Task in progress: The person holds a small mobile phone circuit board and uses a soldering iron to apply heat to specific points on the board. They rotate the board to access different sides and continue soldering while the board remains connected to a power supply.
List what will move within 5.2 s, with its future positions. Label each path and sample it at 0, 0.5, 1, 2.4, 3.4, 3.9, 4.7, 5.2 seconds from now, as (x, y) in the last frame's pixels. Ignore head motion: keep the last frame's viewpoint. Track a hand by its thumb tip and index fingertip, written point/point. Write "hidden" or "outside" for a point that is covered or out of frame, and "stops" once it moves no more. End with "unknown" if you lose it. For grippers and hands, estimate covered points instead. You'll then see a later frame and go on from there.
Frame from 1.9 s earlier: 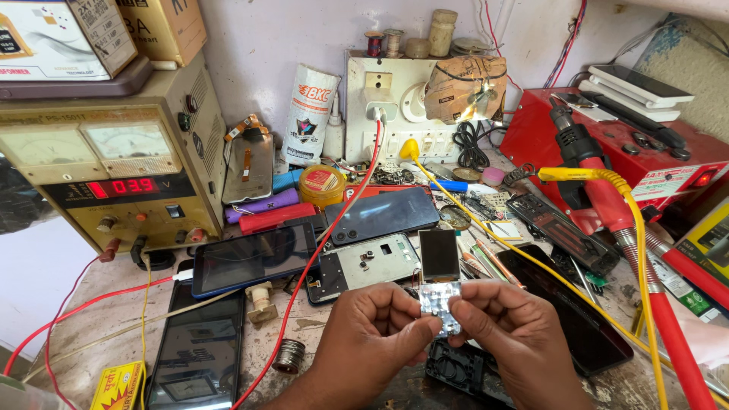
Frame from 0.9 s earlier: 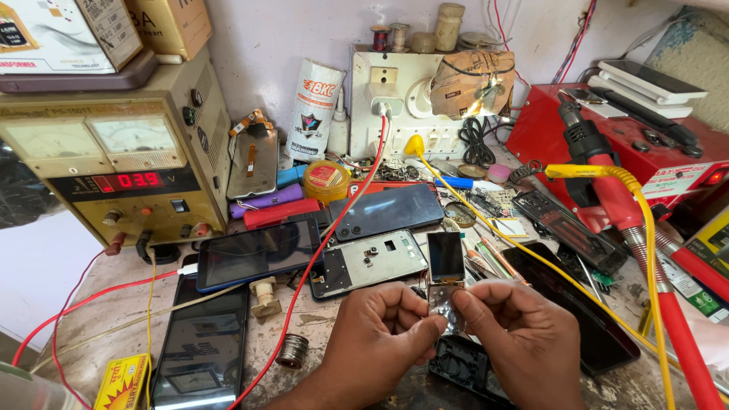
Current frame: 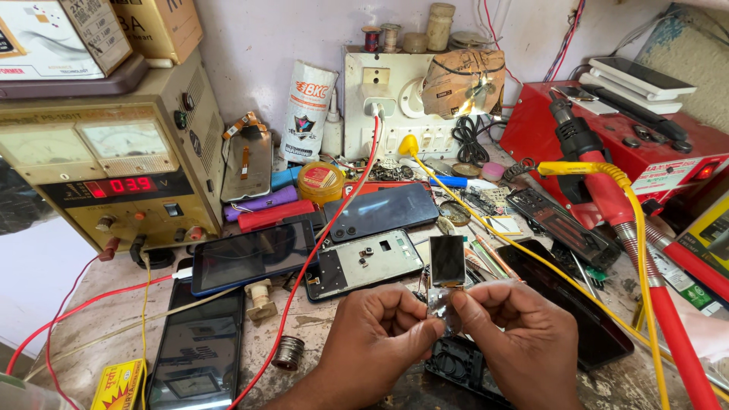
small phone circuit board with screen: (447, 289) (444, 290) (441, 289) (433, 292) (476, 270) (469, 311) (500, 347) (497, 354)
black plastic phone housing: (464, 367) (464, 367) (464, 367) (464, 367) (464, 367) (464, 367) (464, 367) (489, 396)
left hand: (441, 328)/(432, 330) (437, 328)/(427, 331) (435, 325)/(426, 327) (427, 311)/(427, 314) (405, 287)/(396, 277) (445, 364)/(428, 276) (440, 358)/(448, 311) (443, 370)/(446, 370)
right hand: (462, 300)/(464, 296) (460, 297)/(471, 292) (461, 300)/(460, 290) (445, 321)/(454, 290) (508, 271)/(489, 258) (511, 309)/(490, 298) (528, 379)/(526, 337) (517, 386)/(521, 353)

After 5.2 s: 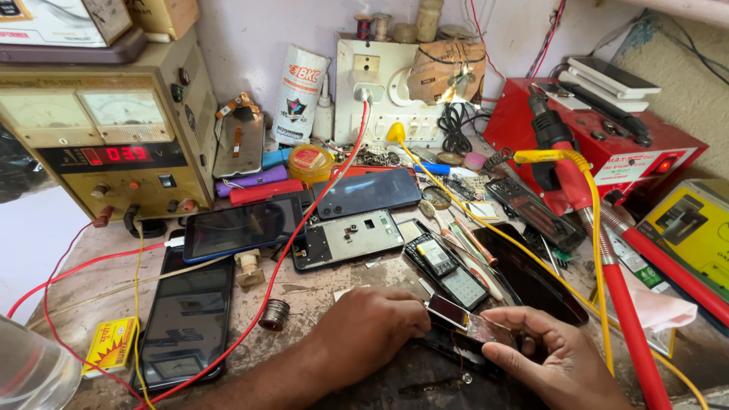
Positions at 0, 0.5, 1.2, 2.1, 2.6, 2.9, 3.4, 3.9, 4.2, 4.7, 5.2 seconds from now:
small phone circuit board with screen: (468, 322) (468, 329) (457, 337) (449, 345) (438, 380) (439, 351) (428, 353) (429, 350) (433, 347) (439, 337) (478, 277)
black plastic phone housing: (456, 345) (451, 345) (439, 347) (445, 346) (430, 375) (424, 351) (424, 342) (412, 338) (418, 333) (421, 314) (419, 323)
left hand: (417, 329)/(420, 329) (426, 364)/(408, 317) (426, 367)/(420, 292) (419, 378)/(421, 317) (443, 353)/(447, 371) (430, 323)/(442, 336) (426, 322)/(434, 333) (425, 321)/(433, 305) (424, 323)/(430, 287) (411, 305)/(418, 280) (399, 294)/(406, 267)
right hand: (485, 349)/(490, 321) (485, 355)/(488, 317) (486, 365)/(484, 325) (489, 386)/(485, 319) (483, 386)/(459, 310) (479, 338)/(472, 303) (467, 343)/(464, 314) (453, 327)/(450, 302) (449, 318)/(452, 298) (424, 352)/(435, 304) (486, 313)/(489, 272)

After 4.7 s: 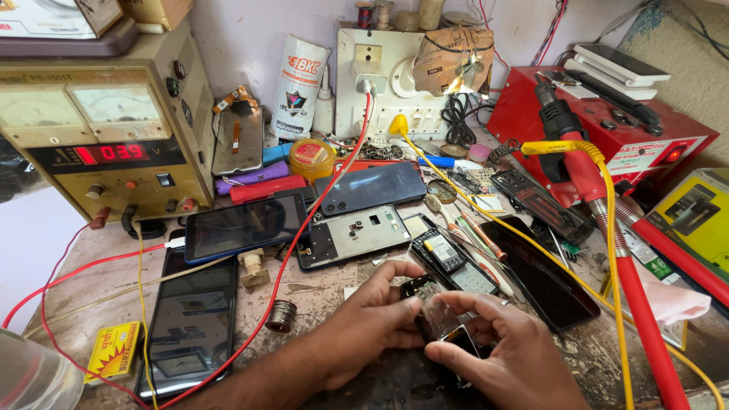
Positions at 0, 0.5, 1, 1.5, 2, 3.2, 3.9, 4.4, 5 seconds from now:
small phone circuit board with screen: (448, 334) (486, 272) (499, 280) (469, 350) (467, 347) (461, 367) hidden hidden (426, 341)
black plastic phone housing: (431, 312) (429, 322) (429, 337) (421, 285) (413, 280) stops
left hand: (418, 302)/(425, 276) (406, 291)/(412, 262) (422, 372)/(416, 312) (408, 320)/(419, 300) (415, 336)/(414, 307) (407, 347)/(425, 311) (410, 345)/(421, 314) (402, 349)/(417, 313) (404, 343)/(404, 309)
right hand: (433, 349)/(442, 300) (496, 308)/(497, 266) (517, 304)/(503, 272) (465, 373)/(459, 322) (458, 367)/(457, 314) (456, 385)/(451, 347) (428, 350)/(435, 339) (422, 355)/(428, 335) (425, 356)/(426, 344)

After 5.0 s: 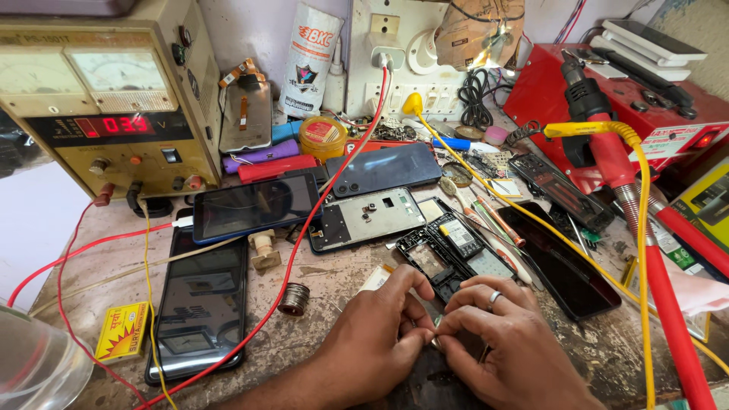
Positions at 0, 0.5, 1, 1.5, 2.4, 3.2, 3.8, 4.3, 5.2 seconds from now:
small phone circuit board with screen: (447, 330) (457, 334) (469, 339) (473, 341) (480, 345) stops
yellow soldering iron: (558, 130) (558, 130) (558, 130) (558, 130) (558, 130) (580, 124) (634, 282) (631, 300) (624, 329)
right hand: (445, 346)/(447, 334) (437, 342)/(439, 312) (445, 343)/(446, 327) (436, 338)/(440, 319) (554, 212)/(562, 193) (559, 120)/(564, 118) (641, 298)/(619, 276) (630, 323)/(629, 285) (625, 355)/(633, 330)

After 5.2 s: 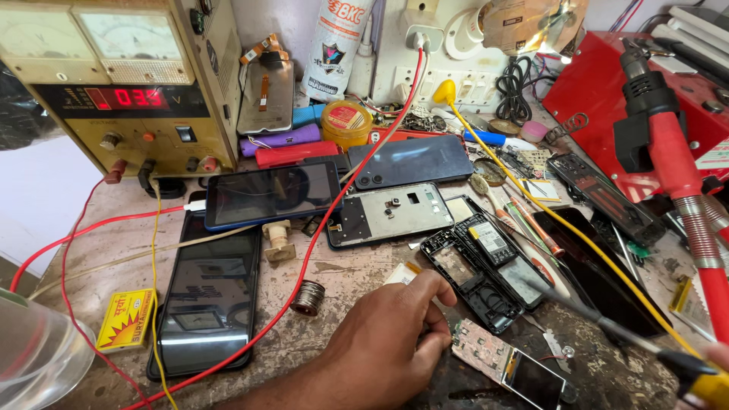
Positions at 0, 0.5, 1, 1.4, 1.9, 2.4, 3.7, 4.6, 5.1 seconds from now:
yellow soldering iron: (672, 359) (623, 388) (612, 382) (608, 386) (603, 382) (597, 378) (584, 389) (577, 390) (576, 391)
left hand: (439, 339)/(444, 304) (447, 337)/(448, 306) (438, 340)/(447, 302) (443, 340)/(447, 300) (442, 340)/(444, 299) (439, 339)/(445, 302) (435, 343)/(444, 301) (426, 339)/(439, 296) (424, 340)/(433, 302)
right hand: (670, 388)/(681, 361) (644, 385)/(660, 371) (643, 381)/(668, 379) (634, 384)/(663, 377) (631, 383)/(657, 373) (623, 368)/(653, 367) (604, 383)/(626, 367) (601, 391)/(629, 376) (597, 387)/(629, 374)

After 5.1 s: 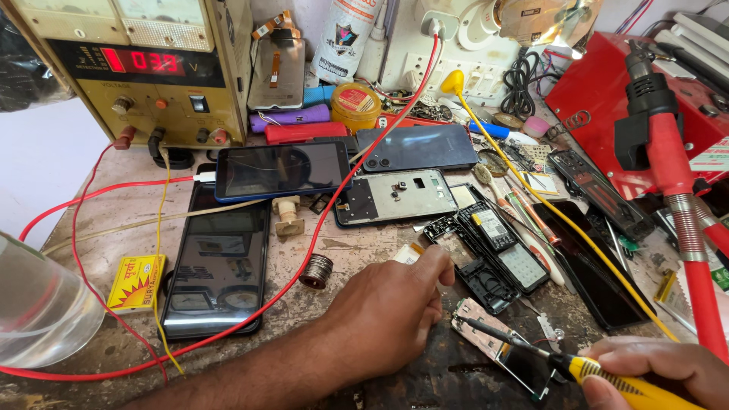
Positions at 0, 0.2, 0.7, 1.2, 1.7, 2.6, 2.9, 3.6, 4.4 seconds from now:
yellow soldering iron: (574, 367) (575, 367) (572, 364) (577, 369) (620, 383) (552, 306) (555, 277) (554, 266) (620, 339)
left hand: (431, 314)/(442, 279) (432, 312)/(441, 277) (428, 312)/(439, 278) (427, 311)/(438, 277) (425, 312)/(437, 280) (459, 306)/(458, 276) (467, 302)/(460, 271) (476, 287)/(472, 285) (430, 311)/(419, 317)
right hand: (589, 368)/(620, 356) (592, 368)/(622, 354) (593, 367)/(616, 353) (596, 371)/(622, 355) (597, 367)/(621, 353) (512, 336)/(536, 318) (503, 320)/(555, 291) (502, 305)/(556, 276) (573, 365)/(600, 325)

